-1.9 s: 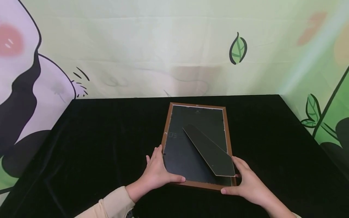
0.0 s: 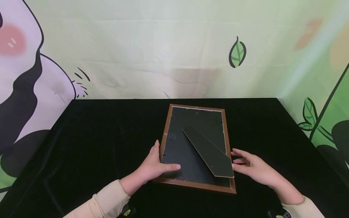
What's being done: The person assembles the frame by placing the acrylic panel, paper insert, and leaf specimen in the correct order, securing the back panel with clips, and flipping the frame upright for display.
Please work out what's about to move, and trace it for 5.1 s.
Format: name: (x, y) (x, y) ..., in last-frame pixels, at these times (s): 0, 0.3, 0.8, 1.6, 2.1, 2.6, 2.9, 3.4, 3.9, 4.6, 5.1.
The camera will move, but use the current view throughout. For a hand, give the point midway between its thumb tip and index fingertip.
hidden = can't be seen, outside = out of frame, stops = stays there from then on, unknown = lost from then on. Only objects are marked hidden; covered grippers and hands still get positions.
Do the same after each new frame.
wooden picture frame with leaves: (196, 145) (196, 145) (196, 146) (195, 146) (195, 143) (194, 137) (193, 130) (190, 116) (186, 104) (185, 97) (183, 95)
left hand: (167, 148) (166, 139) (167, 139) (168, 140) (166, 137) (162, 129) (159, 125) (155, 116) (150, 110) (148, 105) (146, 107)
right hand: (225, 153) (223, 144) (220, 143) (219, 144) (220, 140) (220, 133) (219, 128) (218, 115) (215, 108) (214, 103) (211, 101)

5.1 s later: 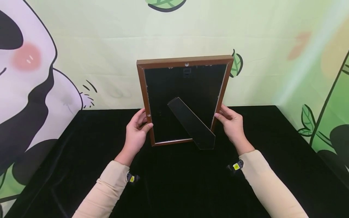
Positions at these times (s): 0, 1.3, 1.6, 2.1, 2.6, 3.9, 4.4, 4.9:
wooden picture frame with leaves: (184, 103) (182, 105) (182, 105) (183, 105) (183, 106) (185, 112) (187, 116) (189, 121)
left hand: (150, 115) (148, 114) (148, 114) (148, 114) (148, 115) (149, 121) (149, 126) (150, 130)
right hand: (212, 109) (210, 109) (210, 109) (213, 112) (198, 122) (193, 140) (194, 148) (195, 157)

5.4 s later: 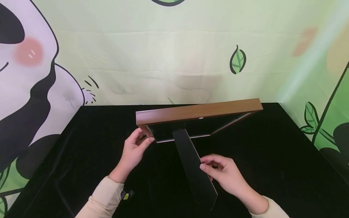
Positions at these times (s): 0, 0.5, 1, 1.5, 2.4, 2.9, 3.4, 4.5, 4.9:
wooden picture frame with leaves: (193, 122) (194, 126) (195, 128) (195, 129) (195, 130) (195, 130) (195, 130) (197, 125) (197, 124)
left hand: (152, 132) (151, 137) (152, 136) (152, 134) (152, 135) (152, 135) (154, 137) (153, 137) (154, 141)
right hand: (196, 160) (195, 165) (196, 166) (218, 142) (235, 123) (247, 116) (247, 115) (238, 101) (235, 94)

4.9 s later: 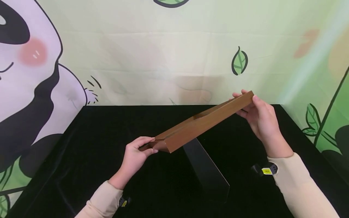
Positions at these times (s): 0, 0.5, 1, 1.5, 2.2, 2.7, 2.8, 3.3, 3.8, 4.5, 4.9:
left hand: (156, 141) (158, 144) (161, 148) (162, 148) (161, 149) (152, 141) (151, 139) (153, 139) (154, 141) (159, 151) (164, 157)
right hand: (237, 95) (234, 89) (231, 85) (230, 85) (232, 86) (243, 93) (242, 98) (227, 106) (226, 104) (227, 96) (229, 91)

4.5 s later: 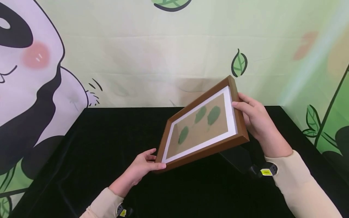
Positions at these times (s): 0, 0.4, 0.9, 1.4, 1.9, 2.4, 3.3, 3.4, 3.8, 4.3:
wooden picture frame with leaves: (198, 126) (200, 126) (204, 127) (205, 128) (203, 128) stops
left hand: (160, 152) (164, 158) (172, 165) (173, 167) (161, 136) (163, 115) (168, 116) (169, 116) (169, 117) (165, 119)
right hand: (227, 97) (228, 93) (226, 90) (227, 89) (234, 92) (246, 105) (233, 136) (233, 136) (233, 134) (234, 126)

